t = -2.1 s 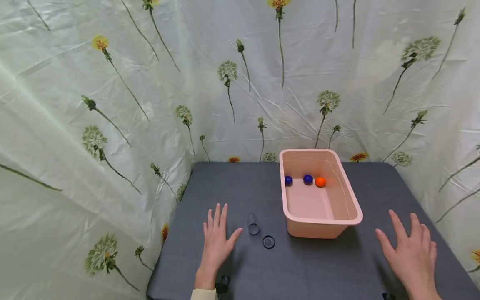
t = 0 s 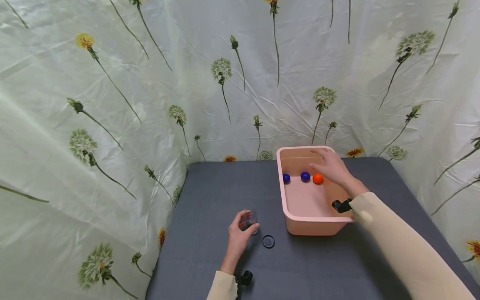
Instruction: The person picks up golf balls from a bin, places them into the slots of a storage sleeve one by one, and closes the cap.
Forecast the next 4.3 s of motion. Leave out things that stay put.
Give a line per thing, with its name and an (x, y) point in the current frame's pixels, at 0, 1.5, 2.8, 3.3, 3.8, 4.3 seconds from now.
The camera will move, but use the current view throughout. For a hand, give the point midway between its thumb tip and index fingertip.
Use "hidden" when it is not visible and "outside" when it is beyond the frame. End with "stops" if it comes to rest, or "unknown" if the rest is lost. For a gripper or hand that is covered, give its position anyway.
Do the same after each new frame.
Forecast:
orange golf ball: (318, 178) (312, 181) (306, 183) (302, 182) (299, 182) (289, 192)
right hand: (309, 158) (305, 176) (301, 183) (298, 184) (295, 184) (285, 193)

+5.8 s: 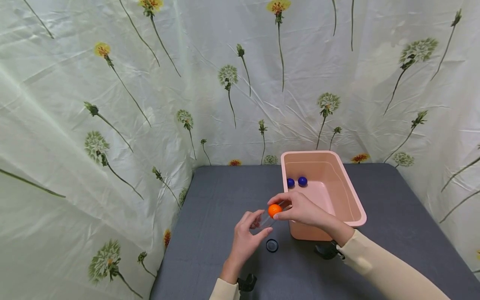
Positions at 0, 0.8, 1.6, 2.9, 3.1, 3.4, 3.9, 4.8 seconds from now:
orange golf ball: (275, 211) (275, 211) (253, 229) (252, 228) (252, 228) (252, 227) (250, 227) (246, 226)
left hand: (267, 223) (268, 223) (267, 222) (265, 220) (265, 220) (264, 219) (262, 219) (257, 218)
right hand: (269, 212) (269, 213) (270, 213) (279, 182) (281, 178) (284, 172) (293, 173) (303, 179)

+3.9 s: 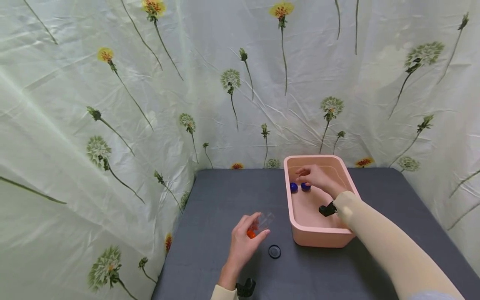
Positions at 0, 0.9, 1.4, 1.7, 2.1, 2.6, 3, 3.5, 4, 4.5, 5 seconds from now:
right hand: (296, 177) (306, 184) (305, 190) (304, 196) (303, 195) (302, 195) (300, 192) (299, 191) (300, 189) (299, 192) (297, 195)

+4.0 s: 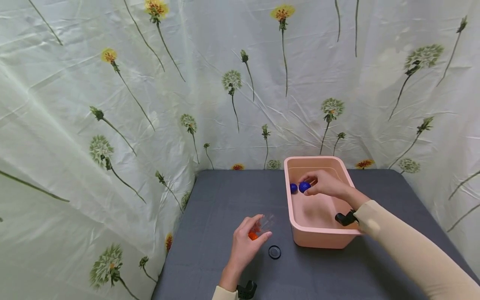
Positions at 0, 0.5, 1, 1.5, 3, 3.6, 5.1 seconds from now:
blue golf ball: (305, 187) (303, 190) (301, 193) (295, 202) (280, 216) (278, 219) (261, 234)
right hand: (300, 190) (299, 192) (297, 196) (291, 204) (276, 218) (274, 220) (283, 187)

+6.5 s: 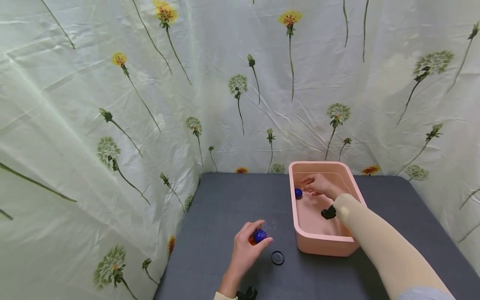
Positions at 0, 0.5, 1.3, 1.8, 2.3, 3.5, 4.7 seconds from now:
blue golf ball: (298, 193) (298, 193) (300, 199) (303, 198) (302, 195) (303, 196) (291, 224)
right hand: (301, 186) (298, 192) (300, 202) (301, 200) (300, 197) (298, 198) (286, 225)

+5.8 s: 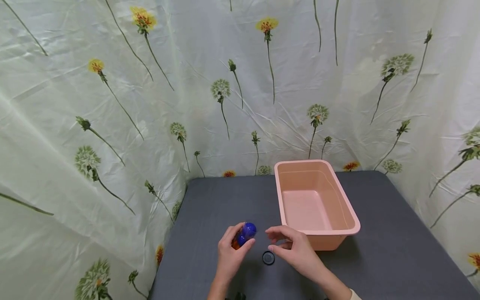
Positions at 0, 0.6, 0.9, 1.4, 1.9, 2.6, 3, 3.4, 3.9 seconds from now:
clear plastic storage sleeve: (244, 236) (238, 240) (240, 240) (243, 241) (246, 242) (250, 246) (248, 248) (250, 251) (255, 255)
orange golf ball: (236, 244) (230, 249) (232, 250) (235, 251) (238, 252) (240, 255) (239, 257) (241, 260) (246, 262)
blue golf ball: (242, 238) (236, 243) (237, 244) (241, 244) (244, 246) (247, 250) (245, 251) (248, 254) (253, 257)
blue golf ball: (249, 230) (242, 234) (243, 235) (247, 235) (250, 237) (254, 242) (253, 243) (256, 247) (260, 252)
round black cap: (269, 257) (268, 258) (269, 257) (269, 258) (270, 258) (266, 252) (266, 249) (267, 244) (269, 249)
left hand: (248, 233) (241, 236) (242, 237) (246, 238) (249, 240) (253, 244) (252, 246) (255, 249) (261, 255)
right hand: (266, 242) (267, 257) (267, 257) (266, 261) (267, 261) (262, 255) (261, 252) (261, 245) (262, 252)

